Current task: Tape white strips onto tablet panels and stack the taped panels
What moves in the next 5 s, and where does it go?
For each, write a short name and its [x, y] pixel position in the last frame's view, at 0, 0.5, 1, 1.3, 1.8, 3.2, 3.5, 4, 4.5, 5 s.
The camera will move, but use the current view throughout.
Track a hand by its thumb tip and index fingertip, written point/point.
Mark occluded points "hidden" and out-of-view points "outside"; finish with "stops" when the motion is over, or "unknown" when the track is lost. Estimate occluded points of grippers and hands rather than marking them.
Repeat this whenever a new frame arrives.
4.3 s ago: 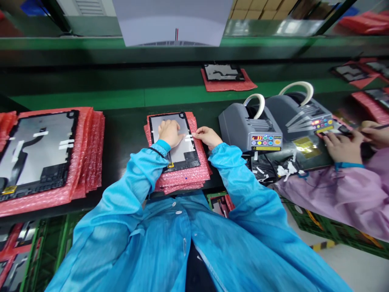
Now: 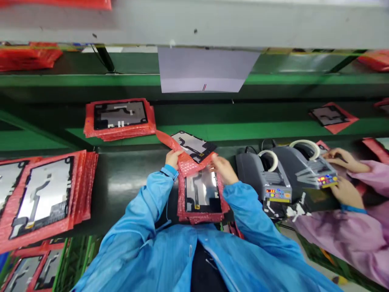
black and silver tablet panel: [193, 146] [216, 194] [204, 194] [202, 189] stops
red bubble wrap sleeve: [187, 157] [192, 194] [198, 193] [198, 188] [202, 191] stops
white tape strip: hidden hidden hidden hidden [252, 199] [198, 172] stops
white tape strip: hidden hidden hidden hidden hidden hidden [272, 204] [272, 205] [245, 204] [221, 190]
white tape strip: hidden hidden hidden hidden hidden hidden hidden [288, 208] [266, 200] [235, 181]
left hand: [185, 148]/[182, 150] [190, 183]/[186, 181] [189, 185]/[185, 182] [184, 184]/[179, 170] [190, 185]/[193, 180] [195, 189]/[198, 174] [197, 188]/[197, 175] [215, 194]/[218, 185] [229, 198]/[227, 189] [217, 187]/[212, 189]
right hand: [207, 153]/[208, 159] [236, 192]/[235, 198] [222, 198]/[220, 205] [238, 200]/[238, 204] [251, 201]/[250, 202] [247, 201]/[245, 208] [273, 201]/[268, 205] [280, 205]/[281, 207] [247, 204]/[262, 201] [224, 189]/[233, 180]

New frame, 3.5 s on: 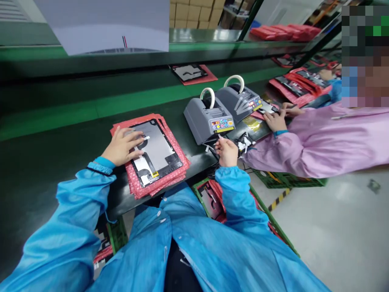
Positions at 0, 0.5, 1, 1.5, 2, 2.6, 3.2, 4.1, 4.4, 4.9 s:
white tape strip: [220, 137] [221, 138] [194, 143] [170, 141] [170, 145] [170, 146] [75, 167] stops
white tape strip: hidden [234, 134] [209, 128] [177, 122] [173, 127] [172, 129] [167, 137] [165, 139] [166, 141] [73, 164]
left hand: [143, 152]/[144, 142] [166, 150]/[168, 141] [176, 143]/[175, 139] [164, 141]/[160, 145] [164, 143]/[162, 148] [164, 145]/[163, 149] [162, 135]/[161, 137] [161, 140]/[158, 144] [161, 141]/[157, 142] [124, 156]/[127, 160]
right hand: [220, 134]/[219, 143] [227, 135]/[230, 139] [196, 143]/[209, 135] [170, 138]/[178, 128] [168, 142]/[174, 131] [169, 144]/[173, 133] [165, 135]/[169, 140] [167, 140]/[169, 142] [163, 141]/[173, 140] [161, 136]/[167, 138]

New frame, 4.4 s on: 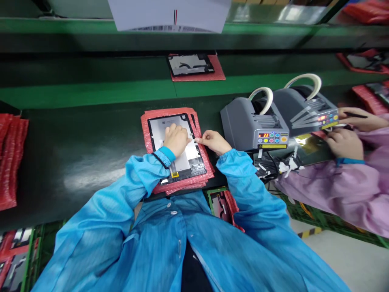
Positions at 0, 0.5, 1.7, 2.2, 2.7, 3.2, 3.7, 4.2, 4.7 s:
black and silver tablet panel: [177, 148] [177, 147] [85, 150] stops
red bubble wrap sleeve: [177, 151] [177, 151] [82, 154] stops
black and silver tablet panel: [191, 64] [191, 64] hidden [171, 96] [177, 147] stops
red bubble wrap sleeve: [198, 69] [198, 69] hidden [174, 113] [175, 160] stops
white tape strip: [194, 140] [105, 141] stops
white tape strip: hidden hidden hidden hidden hidden [242, 148] [174, 132] stops
left hand: [189, 139]/[184, 138] [149, 145]/[151, 150] [43, 146]/[45, 149] [151, 108]/[155, 118] [167, 140]/[162, 137] [167, 141]/[170, 137] [173, 154]/[178, 139] [174, 154]/[178, 139] [175, 149]/[177, 134]

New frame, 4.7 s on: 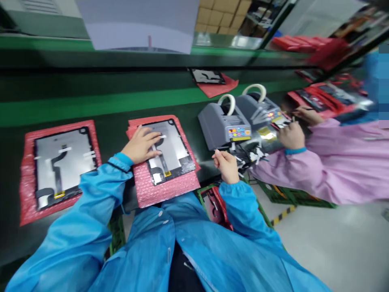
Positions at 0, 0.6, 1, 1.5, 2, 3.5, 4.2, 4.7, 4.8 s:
white tape strip: hidden [236, 153] [236, 145] [189, 143] [184, 142] [181, 145] stops
white tape strip: hidden [250, 144] [252, 143] [202, 128] [193, 126] [183, 135] [180, 141] stops
left hand: [163, 152]/[163, 139] [170, 142]/[166, 135] [179, 145]/[178, 139] [188, 142]/[183, 146] [180, 142]/[177, 146] [179, 136]/[177, 140] [177, 139]/[174, 144] [178, 143]/[175, 144] [179, 143]/[175, 143]
right hand: [216, 146]/[214, 156] [247, 147]/[246, 150] [240, 144]/[249, 149] [192, 143]/[203, 133] [185, 139]/[194, 130] [186, 133]/[187, 138] [183, 141]/[186, 143] [180, 143]/[187, 144] [179, 143]/[188, 145]

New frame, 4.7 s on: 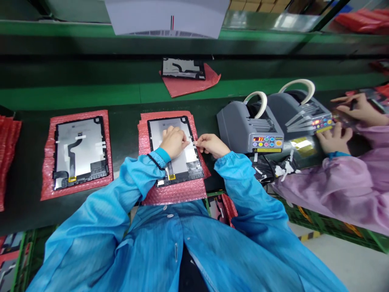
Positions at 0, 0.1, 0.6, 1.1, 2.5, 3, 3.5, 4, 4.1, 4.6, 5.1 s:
black and silver tablet panel: [175, 150] [175, 150] [175, 151] [169, 152] [79, 146] stops
red bubble wrap sleeve: [173, 161] [173, 161] [172, 161] [168, 163] [75, 156] stops
black and silver tablet panel: [183, 69] [183, 69] [183, 69] [183, 69] [135, 64] [154, 139] [199, 143] [171, 149] [171, 148] [171, 153] [171, 153]
red bubble wrap sleeve: [189, 80] [189, 80] [189, 80] [189, 80] [133, 84] [150, 157] [156, 153] [167, 157] [169, 157] [173, 158] [174, 158]
white tape strip: [192, 142] [192, 143] [99, 137] stops
left hand: [188, 143]/[185, 143] [189, 143]/[185, 142] [143, 146]/[141, 151] [140, 143]/[142, 146] [125, 116]/[133, 121] [150, 144]/[144, 142] [149, 143]/[136, 139] [139, 141]/[140, 137] [144, 142]/[143, 135] [148, 142]/[150, 137] [161, 144]/[167, 142]
right hand: [190, 143]/[198, 145] [189, 143]/[199, 147] [192, 141]/[196, 143] [182, 142]/[186, 143] [146, 69]/[146, 68] [208, 124]/[207, 136] [225, 148]/[224, 149] [197, 149]/[198, 150] [195, 148]/[197, 149] [201, 155]/[203, 159] [252, 154]/[249, 159]

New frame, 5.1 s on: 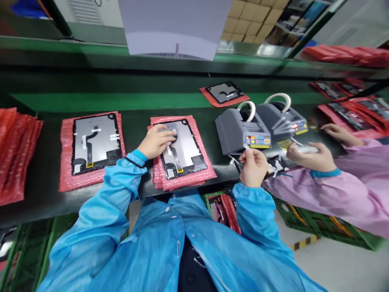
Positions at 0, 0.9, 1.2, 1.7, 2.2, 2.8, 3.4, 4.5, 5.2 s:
white tape strip: [246, 147] [174, 133] [174, 135] [174, 135] [174, 135] [174, 135] [174, 135] hidden hidden
white tape strip: hidden hidden hidden [252, 150] [253, 150] [230, 151] [201, 145] [193, 145] [192, 145]
white tape strip: hidden hidden hidden hidden [267, 150] [251, 142] [213, 131] [201, 132] [194, 138]
left hand: [170, 141]/[174, 140] [173, 152]/[177, 142] [172, 151]/[176, 140] [205, 164]/[206, 154] [207, 151]/[205, 144] [216, 149]/[212, 145] [197, 144]/[193, 147] [190, 145]/[187, 149] [190, 136]/[186, 141]
right hand: [246, 146]/[244, 151] [173, 135]/[176, 137] [182, 130]/[192, 137] [254, 149]/[248, 155] [260, 151]/[263, 156] [232, 153]/[248, 149] [203, 145]/[214, 137] [192, 146]/[201, 137] [196, 136]/[198, 139]

